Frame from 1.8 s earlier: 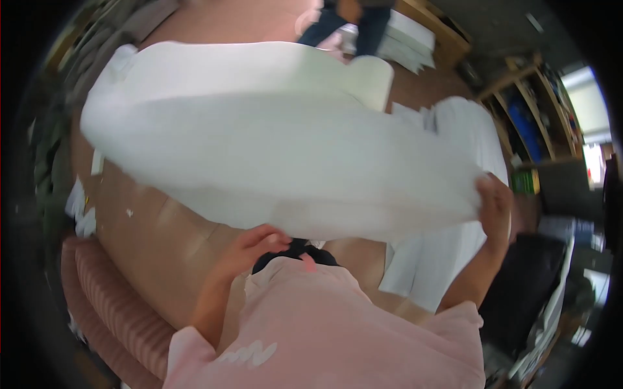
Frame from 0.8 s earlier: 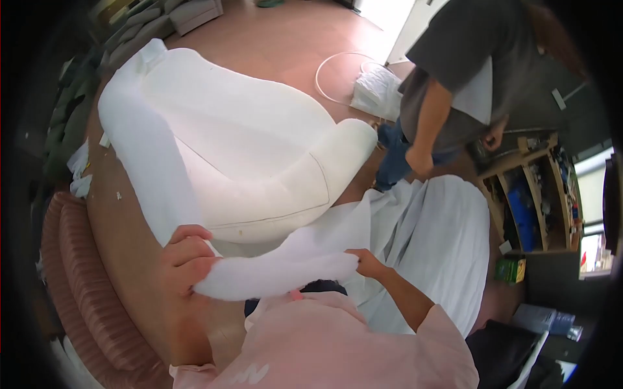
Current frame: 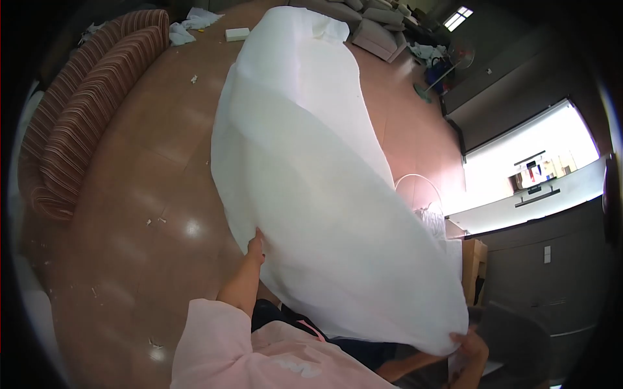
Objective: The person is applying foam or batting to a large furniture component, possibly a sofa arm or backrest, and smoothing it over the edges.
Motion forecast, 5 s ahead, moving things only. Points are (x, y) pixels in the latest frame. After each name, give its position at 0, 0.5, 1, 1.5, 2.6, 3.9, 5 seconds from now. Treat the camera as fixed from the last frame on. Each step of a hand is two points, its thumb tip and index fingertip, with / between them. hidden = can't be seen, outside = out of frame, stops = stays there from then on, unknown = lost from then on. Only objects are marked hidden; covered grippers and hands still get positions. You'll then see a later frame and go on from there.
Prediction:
white batting sheet: (316, 204) (286, 198) (251, 192) (274, 203) (307, 163) (266, 160) (264, 205)
left hand: (259, 228)/(260, 237) (170, 250)/(171, 252) (196, 281)/(196, 282) (217, 269)/(220, 274) (210, 268)/(212, 269) (202, 195)/(203, 200) (255, 264)/(255, 268)
right hand: (451, 337)/(449, 326) (431, 301)/(424, 292) (430, 325)/(424, 321) (353, 223)/(360, 225) (405, 236)/(398, 236) (308, 201)/(308, 205) (329, 211)/(327, 215)

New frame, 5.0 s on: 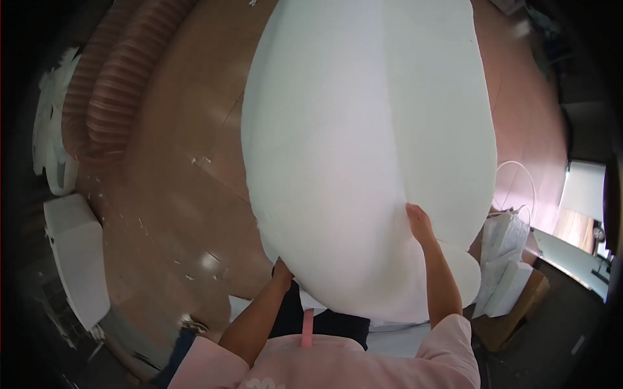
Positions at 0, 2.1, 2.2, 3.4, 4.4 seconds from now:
white batting sheet: (326, 175) (364, 238) (385, 245) (411, 289) (384, 237)
left hand: (294, 249)/(296, 248) (392, 317)/(389, 302) (398, 319)/(395, 308) (456, 349)/(471, 347) (389, 305)/(392, 304)
right hand: (408, 206)/(406, 208) (401, 333)/(407, 315) (413, 336)/(423, 315) (508, 385)/(517, 378) (465, 248)/(465, 241)

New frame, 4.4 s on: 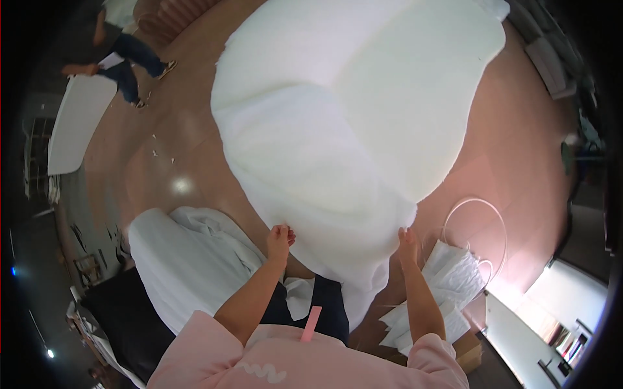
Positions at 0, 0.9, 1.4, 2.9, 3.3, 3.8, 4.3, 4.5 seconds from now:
white batting sheet: (307, 156) (292, 133) (291, 133) (301, 121) (260, 153) (304, 173) (330, 177) (331, 178)
left hand: (276, 223)/(282, 228) (278, 171)/(282, 174) (266, 189)/(268, 191) (280, 161)/(275, 158) (292, 217)/(288, 202) (278, 220)/(275, 215) (312, 230)/(304, 229) (309, 254)/(301, 251)
right hand: (391, 230)/(396, 230) (317, 158)/(330, 146) (320, 165)/(324, 161) (299, 152)/(303, 150) (261, 168)/(262, 171) (394, 160)/(397, 149) (404, 230)/(408, 219) (413, 235)/(417, 225)

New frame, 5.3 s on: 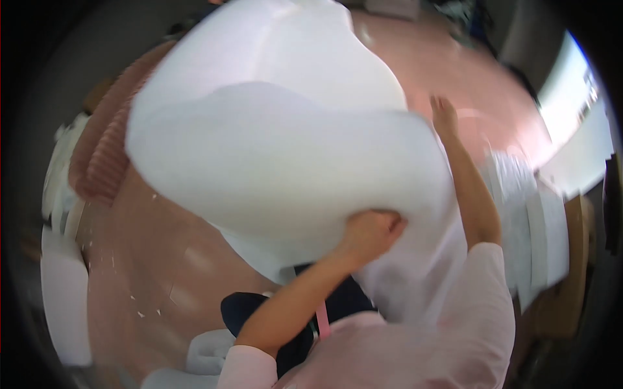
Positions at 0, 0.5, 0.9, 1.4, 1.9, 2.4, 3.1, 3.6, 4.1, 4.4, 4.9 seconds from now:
white batting sheet: (287, 160) (282, 153) (282, 149) (281, 150) (278, 150) (282, 149) (283, 150) (291, 141) (293, 154) (315, 160) (305, 151)
left hand: (402, 222)/(393, 226) (330, 245)/(325, 238) (295, 265)/(288, 260) (304, 247)/(295, 239) (305, 259)/(297, 249) (309, 262)/(303, 256) (277, 262)/(272, 256) (280, 260)/(277, 256) (295, 273)/(291, 254) (303, 276)/(303, 255) (262, 241)/(249, 243)
right hand: (437, 98)/(434, 101) (374, 251)/(380, 236) (395, 229)/(396, 219) (391, 226)/(394, 218) (405, 233)/(412, 227) (412, 237)/(413, 240) (421, 239)/(423, 241) (438, 229)/(442, 223) (441, 231)/(440, 232) (460, 217)/(451, 215) (468, 200)/(454, 186)

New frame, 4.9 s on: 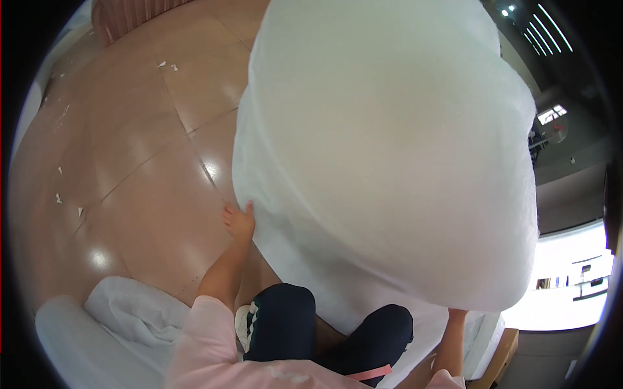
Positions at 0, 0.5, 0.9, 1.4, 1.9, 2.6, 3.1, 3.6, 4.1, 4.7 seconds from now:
white batting sheet: (385, 160) (383, 170) (378, 158) (397, 179) (463, 250) (465, 221) (457, 229) (450, 235) (453, 233) (461, 245)
left hand: (254, 207)/(235, 199) (247, 229)/(245, 228) (262, 217)/(246, 209) (458, 292)/(489, 282) (509, 209)/(504, 189) (498, 174)/(490, 169) (497, 170)/(493, 166) (474, 215)/(468, 195) (473, 182)/(471, 176) (480, 197)/(477, 197)
right hand: (471, 291)/(466, 275) (473, 310)/(472, 305) (449, 297)/(453, 295) (450, 259)/(448, 253) (482, 266)/(481, 255) (519, 201)/(524, 201) (517, 221)/(520, 220) (484, 199)/(486, 192) (480, 203)/(476, 198) (487, 228)/(485, 229)

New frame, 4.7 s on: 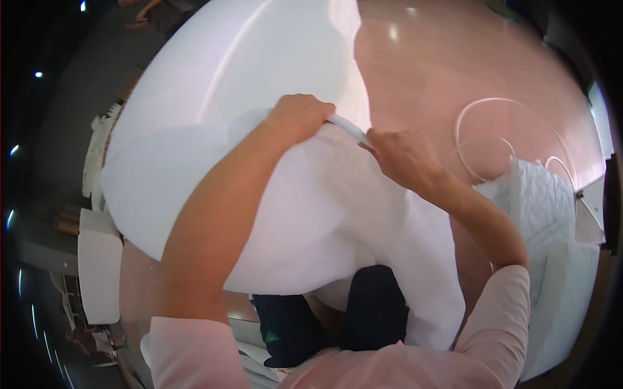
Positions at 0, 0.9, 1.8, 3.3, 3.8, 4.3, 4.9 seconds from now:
white batting sheet: (287, 209) (274, 204) (266, 189) (251, 202) (254, 203) (265, 210) (304, 213)
left hand: (318, 121)/(318, 123) (280, 105)/(272, 86) (340, 233)/(338, 204) (329, 224)/(331, 201) (344, 229)/(347, 207) (350, 244)/(352, 225) (389, 292)/(389, 281)
right hand: (367, 145)/(380, 145) (392, 136)/(395, 132) (367, 168)/(362, 144) (357, 202)/(356, 203) (369, 243)/(371, 241) (466, 274)/(465, 269) (420, 308)/(422, 307)

